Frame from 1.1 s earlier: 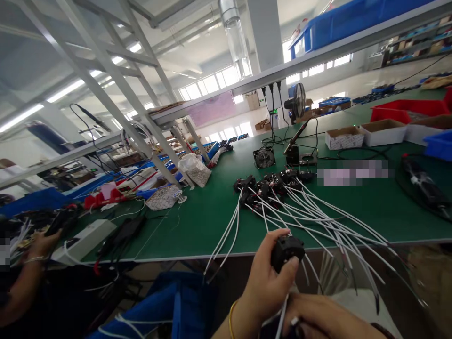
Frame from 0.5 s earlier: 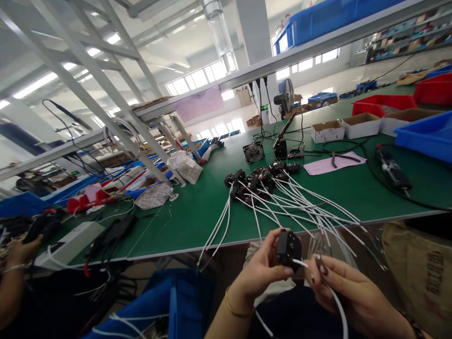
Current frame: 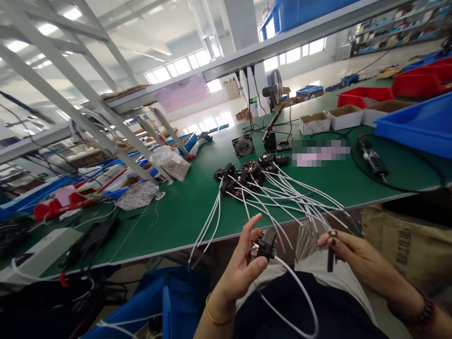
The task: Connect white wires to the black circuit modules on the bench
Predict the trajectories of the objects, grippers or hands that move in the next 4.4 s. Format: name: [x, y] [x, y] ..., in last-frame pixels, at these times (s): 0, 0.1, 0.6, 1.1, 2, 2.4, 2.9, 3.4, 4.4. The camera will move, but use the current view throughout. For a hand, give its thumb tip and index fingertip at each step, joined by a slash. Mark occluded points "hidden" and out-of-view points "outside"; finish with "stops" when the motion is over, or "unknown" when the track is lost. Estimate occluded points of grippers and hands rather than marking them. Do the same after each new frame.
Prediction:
black circuit module with white wire: [266, 247] [270, 244] [273, 242] [282, 261] [303, 304] [284, 256] [285, 257] [287, 260] [283, 259]
flat metal wrench: [331, 250] [328, 243] [332, 259] [313, 272] [313, 263] [332, 242] [323, 258] [310, 248] [324, 256]
left hand: [265, 261]/[263, 221] [271, 256]/[271, 225] [276, 245]/[276, 231] [276, 265]/[291, 252] [293, 312]/[329, 305] [288, 259]/[292, 246] [290, 258]/[292, 246] [292, 261]/[295, 248] [289, 260]/[292, 250]
right hand: [326, 238]/[314, 243] [333, 228]/[320, 238] [326, 245]/[321, 265] [317, 267]/[319, 282] [306, 264]/[302, 273] [326, 237]/[325, 249] [317, 254]/[314, 265] [303, 239]/[307, 258] [320, 249]/[316, 261]

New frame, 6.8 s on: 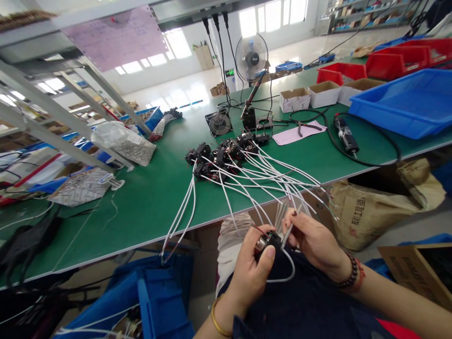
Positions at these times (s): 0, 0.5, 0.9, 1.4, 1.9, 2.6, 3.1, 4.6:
black circuit module with white wire: [268, 243] [266, 242] [267, 244] [260, 238] [262, 240] [263, 242] [263, 243] [259, 253]
flat metal wrench: [291, 227] [298, 232] [292, 232] [304, 226] [294, 234] [295, 237] stops
right hand: [290, 213]/[287, 233] [298, 226]/[292, 241] [294, 214]/[289, 233] [305, 219]/[297, 232] [290, 234]/[286, 246] [292, 234]/[289, 249] [291, 234]/[287, 248] [291, 231]/[288, 247]

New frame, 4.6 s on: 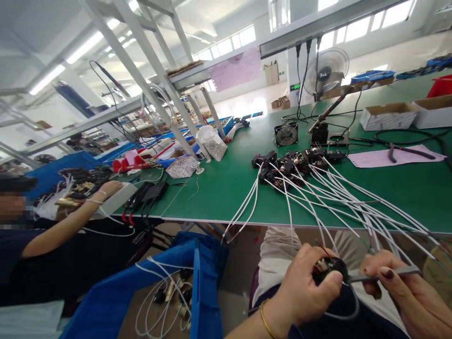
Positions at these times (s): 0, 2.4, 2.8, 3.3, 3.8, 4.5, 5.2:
black circuit module with white wire: [330, 271] [207, 172] stops
black circuit module with white wire: hidden [254, 199] [295, 242] [300, 249] [303, 253] [299, 252] [300, 249]
flat metal wrench: [383, 274] [374, 238] [351, 254] [331, 240] [324, 249] [340, 242] [352, 257]
left hand: [339, 278]/[341, 265] [255, 203]/[261, 186] [296, 250]/[304, 232] [302, 258]/[311, 238] [305, 260]/[312, 240] [304, 261]/[311, 241] [304, 256]/[307, 238]
right hand: [383, 264]/[369, 282] [367, 237]/[352, 248] [343, 250]/[331, 256] [334, 223]/[327, 242] [327, 227]/[323, 247] [338, 228]/[332, 247] [347, 250]/[335, 260]

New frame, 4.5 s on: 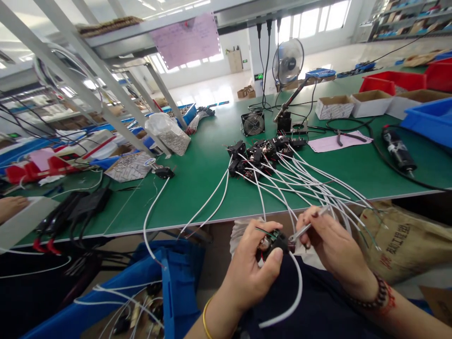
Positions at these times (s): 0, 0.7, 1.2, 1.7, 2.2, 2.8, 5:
black circuit module with white wire: [274, 243] [274, 239] [276, 241] [276, 241] [275, 240] [274, 243] [170, 166]
flat metal wrench: [309, 225] [321, 239] [310, 227] [313, 229] [320, 240] [314, 234] hidden
left hand: [279, 251]/[284, 229] [278, 246]/[280, 227] [279, 247]/[283, 227] [281, 246]/[282, 228] [278, 245]/[280, 227] [279, 250]/[282, 232] [204, 158]/[199, 150]
right hand: [307, 213]/[302, 231] [317, 234]/[307, 244] [310, 214]/[302, 231] [307, 220]/[300, 236] [316, 239]/[306, 248] [312, 226]/[302, 244] unknown

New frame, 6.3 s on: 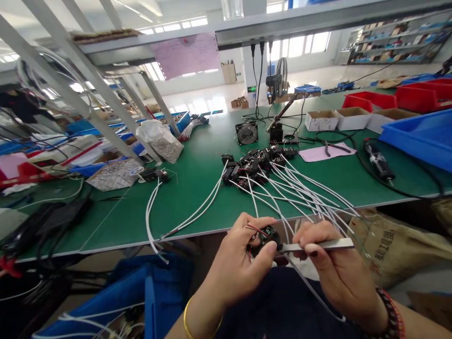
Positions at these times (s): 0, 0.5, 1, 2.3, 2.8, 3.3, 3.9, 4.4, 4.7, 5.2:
black circuit module with white wire: [265, 239] [272, 241] [275, 246] [273, 244] [271, 245] [273, 247] [273, 249] [274, 250] [273, 251] [271, 253]
flat metal wrench: [316, 246] [294, 230] [293, 237] [317, 266] [318, 235] [304, 233] [311, 240] stops
left hand: [272, 241]/[276, 221] [277, 245]/[282, 225] [279, 247]/[282, 228] [279, 244]/[279, 228] [277, 245]/[280, 230] [280, 251]/[283, 235] [278, 250]/[280, 235] [280, 252]/[283, 237] stops
right hand: [308, 243]/[299, 252] [297, 210]/[294, 229] [297, 217]/[293, 236] [307, 260]/[300, 268] [315, 229]/[305, 243] [307, 220]/[299, 239] [308, 235]/[300, 252] [311, 233]/[302, 250] stops

